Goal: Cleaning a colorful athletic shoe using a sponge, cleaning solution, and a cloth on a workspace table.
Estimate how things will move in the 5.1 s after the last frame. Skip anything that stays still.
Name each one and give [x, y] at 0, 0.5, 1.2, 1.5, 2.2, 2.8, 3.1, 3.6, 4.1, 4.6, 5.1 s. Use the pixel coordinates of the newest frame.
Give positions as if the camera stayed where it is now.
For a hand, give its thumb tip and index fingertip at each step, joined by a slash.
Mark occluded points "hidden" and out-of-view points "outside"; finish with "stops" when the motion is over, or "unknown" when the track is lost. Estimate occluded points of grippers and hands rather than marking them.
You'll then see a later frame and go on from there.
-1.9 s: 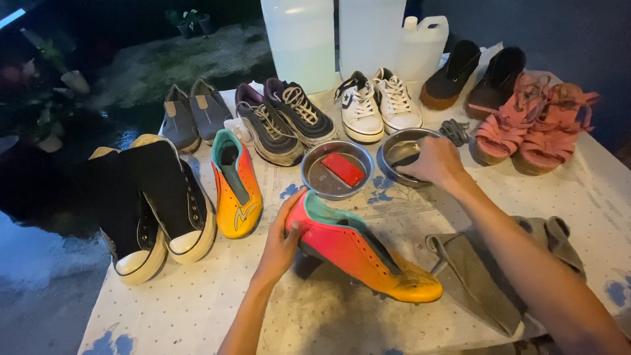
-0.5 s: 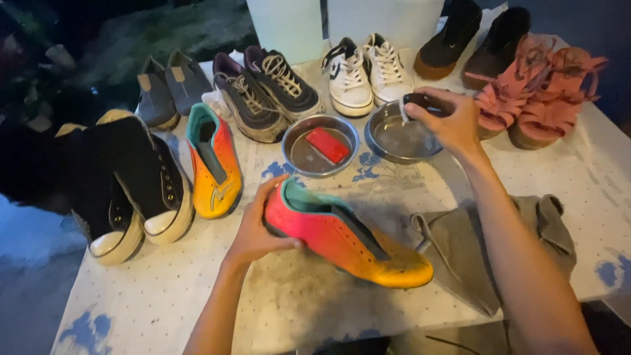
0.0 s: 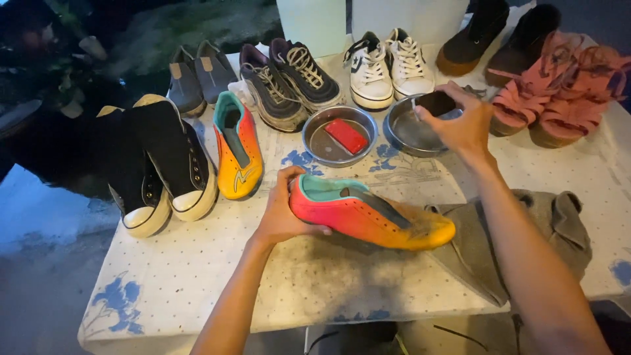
pink and orange soccer shoe: [365, 217] [365, 210] [367, 205] [366, 208] [365, 207] [361, 200] [363, 202] [364, 206] [363, 200] stops
black scrubbing sponge: [434, 104] [437, 105] [435, 109] [429, 112] stops
left hand: [327, 235]/[300, 172] [332, 227]/[302, 168] stops
right hand: [416, 110]/[436, 89] [416, 111]/[438, 89] [415, 117]/[434, 92] [414, 119]/[432, 95] stops

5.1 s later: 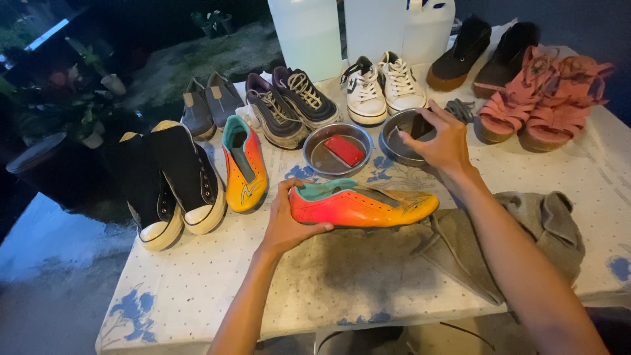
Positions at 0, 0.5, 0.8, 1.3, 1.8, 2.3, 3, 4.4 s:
pink and orange soccer shoe: [360, 206] [360, 209] [362, 210] [361, 212] [360, 213] [360, 211] [362, 212] [348, 195]
left hand: [330, 231]/[299, 189] [331, 231]/[299, 189] [335, 237]/[305, 191] [333, 237]/[311, 180] [332, 239]/[311, 181] [332, 237]/[311, 180] [335, 234]/[319, 193] [330, 237]/[340, 176]

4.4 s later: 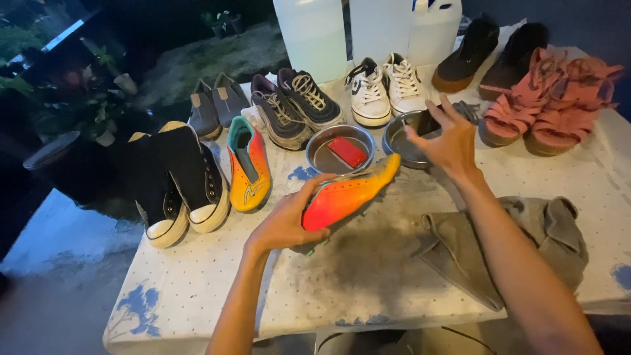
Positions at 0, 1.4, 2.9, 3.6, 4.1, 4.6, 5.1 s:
pink and orange soccer shoe: [347, 197] [362, 218] [359, 217] [343, 221] [344, 218] [353, 217] [353, 213]
black scrubbing sponge: [425, 122] [428, 94] [425, 146] [375, 207] [350, 213] [347, 219] [345, 216]
left hand: [329, 239]/[339, 178] [333, 251]/[360, 190] [333, 247]/[353, 189] [336, 248]/[352, 184] [330, 245]/[350, 176] stops
right hand: [407, 128]/[427, 103] [406, 104]/[424, 85] [397, 152]/[406, 135] [349, 220]/[359, 191] [329, 228]/[342, 197] stops

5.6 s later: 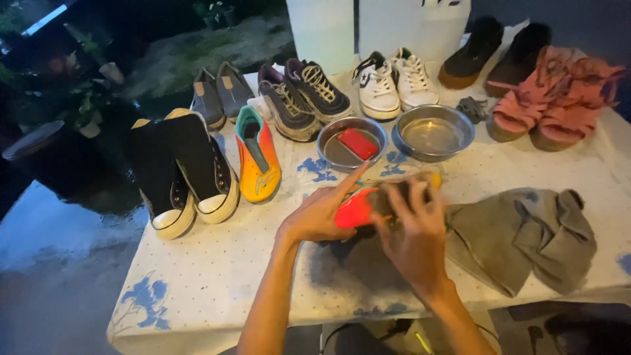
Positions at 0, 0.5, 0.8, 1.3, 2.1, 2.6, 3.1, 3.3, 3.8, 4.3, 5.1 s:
pink and orange soccer shoe: [367, 207] [380, 206] [375, 205] [375, 202] [372, 197] [364, 197] [367, 196] [368, 199] [365, 201] [376, 204] [369, 207]
black scrubbing sponge: [398, 196] [425, 189] [413, 198] [422, 191] [414, 190] [391, 194] [381, 202] [407, 185] [389, 200] [371, 197] [396, 191]
left hand: [357, 237]/[369, 168] [356, 236]/[372, 167] [357, 235]/[374, 165] [356, 230]/[373, 161] [353, 224]/[366, 157] [356, 228]/[372, 160] [356, 226]/[372, 159] [354, 229]/[373, 161] [351, 234]/[369, 167] [353, 235]/[369, 167] [358, 235]/[370, 166]
right hand: [375, 209]/[386, 184] [396, 205]/[410, 181] [392, 213]/[403, 188] [391, 207]/[405, 180] [380, 206]/[395, 181] [366, 211]/[376, 186] [363, 218]/[373, 189] [376, 206]/[390, 180] [363, 218]/[375, 191] [354, 214]/[364, 188] [370, 206]/[383, 180]

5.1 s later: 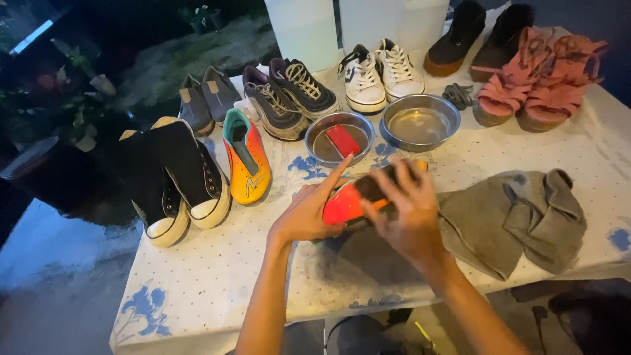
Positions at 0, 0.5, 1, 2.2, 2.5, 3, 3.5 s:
pink and orange soccer shoe: [357, 200] [365, 195] [354, 196] [374, 199] [371, 194] [371, 196] [379, 198]
black scrubbing sponge: [383, 182] [359, 189] [372, 184] [420, 181] [413, 180] [413, 177] [433, 175]
right hand: [358, 199]/[369, 173] [342, 214]/[345, 185] [352, 206]/[356, 179] [392, 197]/[403, 172] [392, 194]/[406, 168] [393, 194]/[400, 170] [409, 189]/[414, 162]

